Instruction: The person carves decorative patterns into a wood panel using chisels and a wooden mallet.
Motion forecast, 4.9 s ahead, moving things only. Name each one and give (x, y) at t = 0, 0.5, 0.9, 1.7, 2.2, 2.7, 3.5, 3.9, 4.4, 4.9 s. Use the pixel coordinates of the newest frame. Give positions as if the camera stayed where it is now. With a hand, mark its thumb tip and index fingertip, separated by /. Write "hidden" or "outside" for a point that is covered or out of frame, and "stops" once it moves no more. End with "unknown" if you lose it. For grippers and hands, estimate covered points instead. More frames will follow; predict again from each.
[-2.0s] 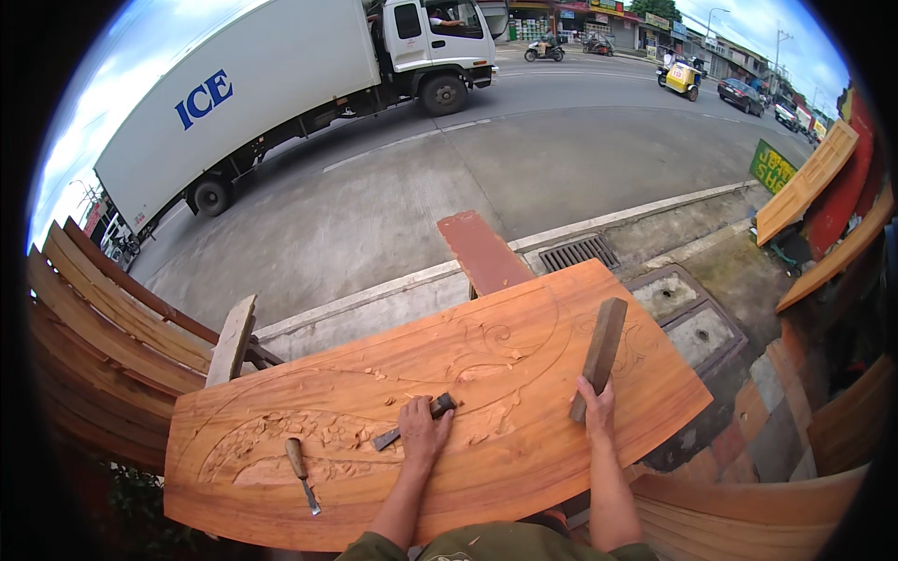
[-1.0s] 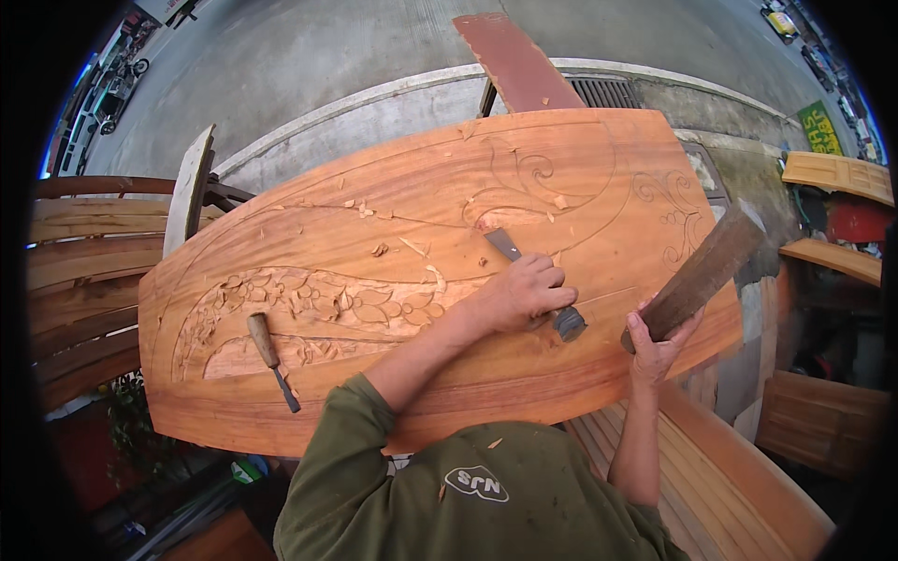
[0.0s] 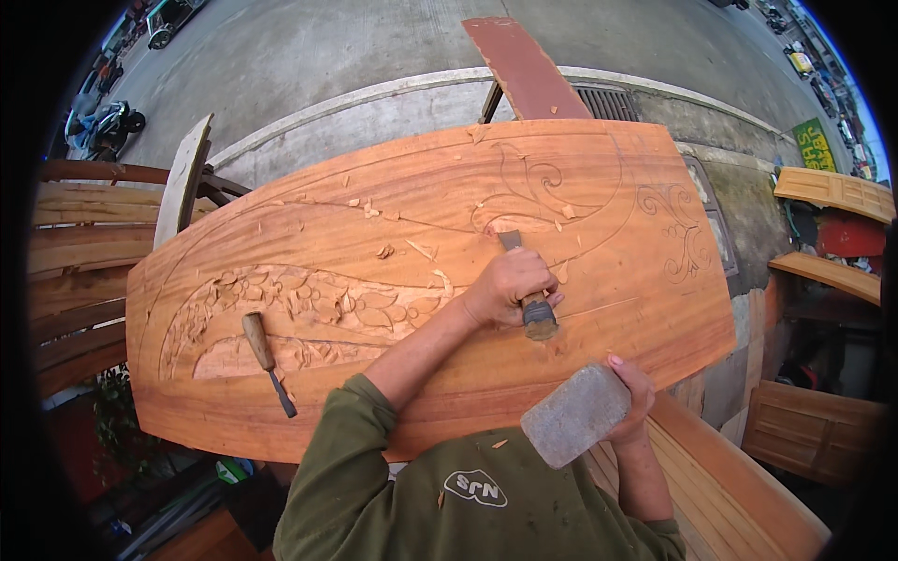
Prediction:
wide chisel with black-wrapped handle: (526, 283) (528, 286) (528, 286) (528, 278) (525, 279) (527, 275) (514, 262) (525, 283) (524, 275) (524, 275)
dark wooden block mallet: (586, 410) (550, 428) (543, 378) (541, 352) (563, 439) (546, 428) (544, 339) (549, 381) (538, 350) (554, 370)
left hand: (556, 297)/(549, 293) (553, 311)/(546, 303) (553, 316)/(546, 307) (552, 305)/(542, 298) (552, 309)/(541, 301) (556, 300)/(540, 293) (555, 274)/(539, 271) (548, 308)/(542, 302) (551, 304)/(536, 298) (547, 302)/(540, 294)
right hand: (562, 404)/(612, 362) (568, 377)/(591, 353) (566, 364)/(584, 341) (575, 356)/(589, 328) (569, 380)/(592, 356) (550, 386)/(592, 355) (572, 347)/(595, 318) (566, 376)/(595, 345) (561, 365)/(589, 333) (570, 352)/(593, 318)

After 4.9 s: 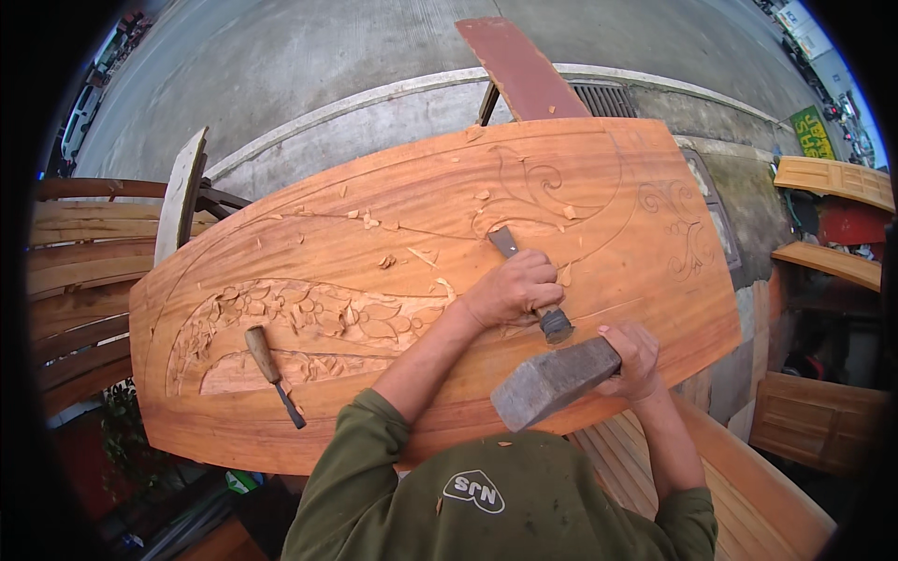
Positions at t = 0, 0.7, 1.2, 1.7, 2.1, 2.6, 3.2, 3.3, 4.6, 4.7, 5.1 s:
wide chisel with black-wrapped handle: (529, 283) (544, 257) (548, 292) (544, 290) stops
dark wooden block mallet: (561, 379) (575, 312) (583, 408) (558, 362) (550, 382) (546, 451) (546, 353) (547, 352) (567, 400) (570, 431) (555, 395)
left hand: (553, 309)/(546, 301) (578, 265)/(569, 263) (569, 321)/(564, 314) (567, 318)/(558, 311) (557, 319)/(556, 316) (556, 322)/(555, 318) (550, 320)/(552, 312) (549, 320)/(551, 312) (558, 314)/(555, 307) stops
right hand: (577, 359)/(600, 326) (591, 340)/(620, 307) (578, 410)/(620, 378) (572, 378)/(608, 346) (567, 385)/(598, 357) (563, 409)/(597, 385) (573, 378)/(600, 354) (576, 370)/(597, 343) (573, 390)/(609, 357) (571, 382)/(607, 348) (572, 383)/(601, 352)

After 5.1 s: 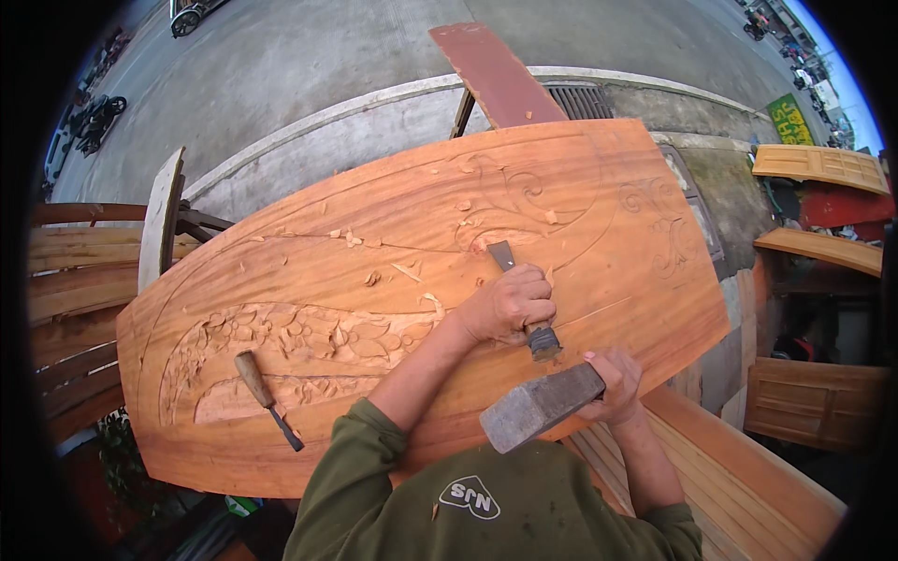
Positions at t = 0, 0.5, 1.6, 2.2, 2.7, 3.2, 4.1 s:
wide chisel with black-wrapped handle: (522, 297) (534, 293) (529, 290) (542, 297) (534, 294) (534, 289) (557, 279)
dark wooden block mallet: (547, 403) (544, 360) (541, 410) (553, 412) (543, 431) (540, 369) (605, 430)
left hand: (543, 325)/(540, 319) (546, 327)/(545, 321) (543, 317)/(538, 307) (562, 325)/(556, 318) (554, 322)/(549, 314) (548, 324)/(545, 311) (583, 297)/(572, 288)
right hand: (563, 389)/(589, 357) (565, 387)/(595, 355) (564, 380)/(587, 355) (577, 396)/(606, 371) (565, 390)/(596, 366) (571, 377)/(592, 346) (586, 394)/(630, 357)

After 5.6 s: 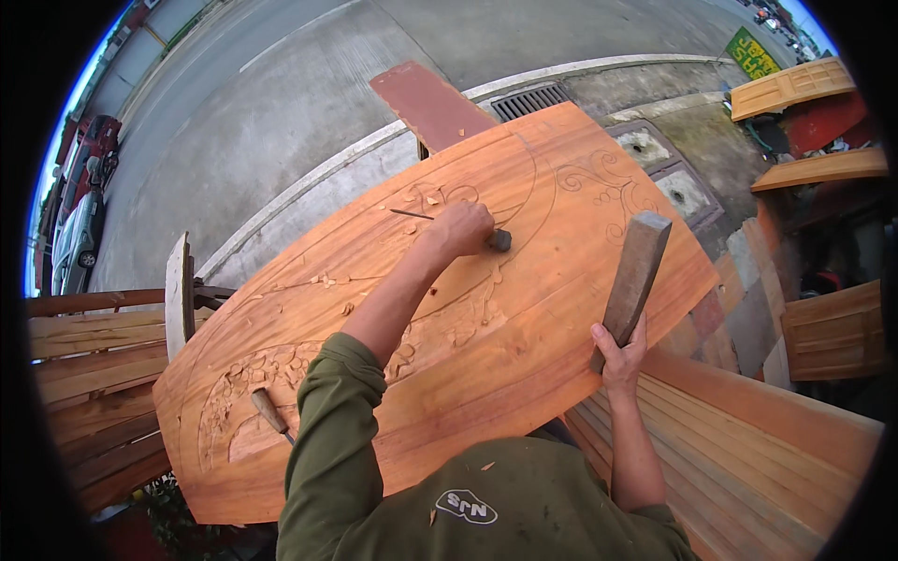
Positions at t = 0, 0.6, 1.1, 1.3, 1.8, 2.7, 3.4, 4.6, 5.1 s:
wide chisel with black-wrapped handle: (456, 227) (436, 161) (415, 204) (427, 196) (439, 198) (438, 204) (436, 199) (448, 197) (442, 191)
dark wooden block mallet: (630, 289) (634, 291) (629, 247) (578, 175) (452, 130) (448, 140) (459, 107) (447, 119) (478, 99)
left hand: (474, 238)/(476, 231) (462, 149)/(453, 136) (401, 160)/(399, 170) (418, 154)/(419, 164) (442, 155)/(438, 161) (443, 162)/(438, 165) (430, 156)/(436, 166) (441, 155)/(442, 163) (438, 153)/(431, 158)
right hand: (598, 325)/(617, 307) (598, 329)/(616, 308) (604, 283)/(624, 249) (563, 219)/(578, 181) (471, 137)/(459, 109) (478, 139)/(451, 113) (477, 137)/(455, 103) (476, 141)/(451, 111) (469, 123)/(443, 86)

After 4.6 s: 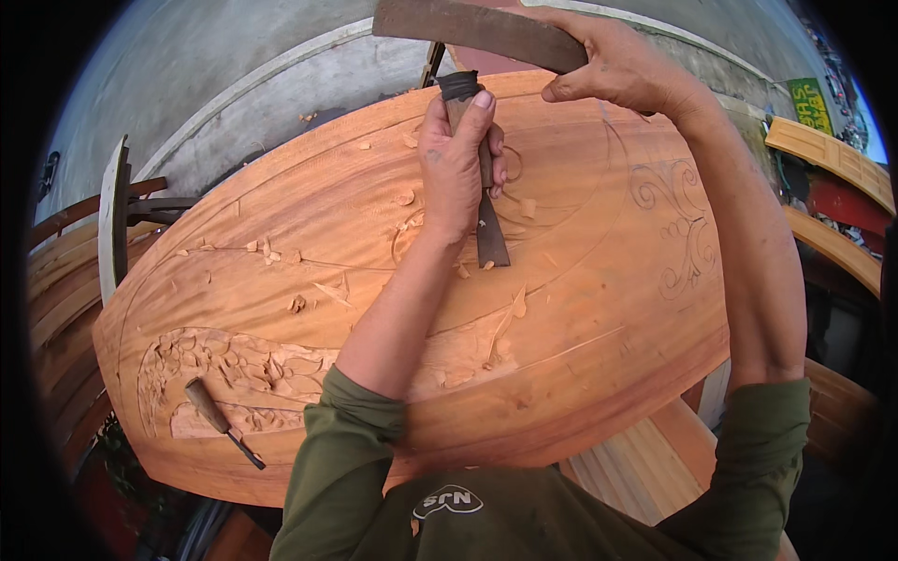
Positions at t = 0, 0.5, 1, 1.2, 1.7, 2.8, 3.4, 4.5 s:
wide chisel with black-wrapped handle: (477, 168) (471, 160) (487, 163) (473, 166) (407, 156) (424, 168) (430, 170) (430, 280)
dark wooden block mallet: (512, 36) (591, 32) (530, 47) (498, 65) (711, 268) (477, 14) (484, 15) (707, 298)
left hand: (488, 95)/(479, 105) (487, 94)/(466, 93) (500, 96)/(484, 97) (484, 91)/(475, 96) (459, 87)/(434, 64) (458, 102)/(438, 99) (459, 109)/(441, 102) (473, 262)/(481, 218)
right hand: (552, 92)/(520, 25) (561, 64)/outside (558, 89)/(520, 17) (553, 113)/(512, 36) (658, 297)/(685, 273) (507, 57)/outside (517, 92)/(467, 19) (645, 321)/(673, 298)

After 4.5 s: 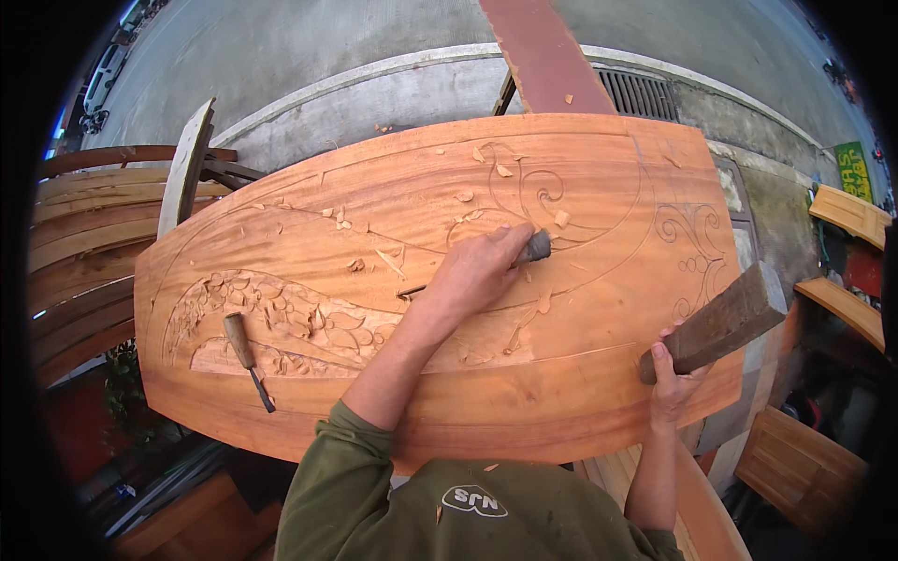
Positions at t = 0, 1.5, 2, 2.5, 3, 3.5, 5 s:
wide chisel with black-wrapped handle: (477, 268) (395, 401) (407, 398) stops
dark wooden block mallet: (716, 325) (717, 300) (720, 325) stops
left hand: (515, 261)/(528, 224) (452, 382)/(427, 355) (460, 386)/(441, 357) (459, 396)/(450, 366) stops
right hand: (656, 341)/(685, 323) (681, 314)/(687, 307) (683, 332)/(690, 324) stops

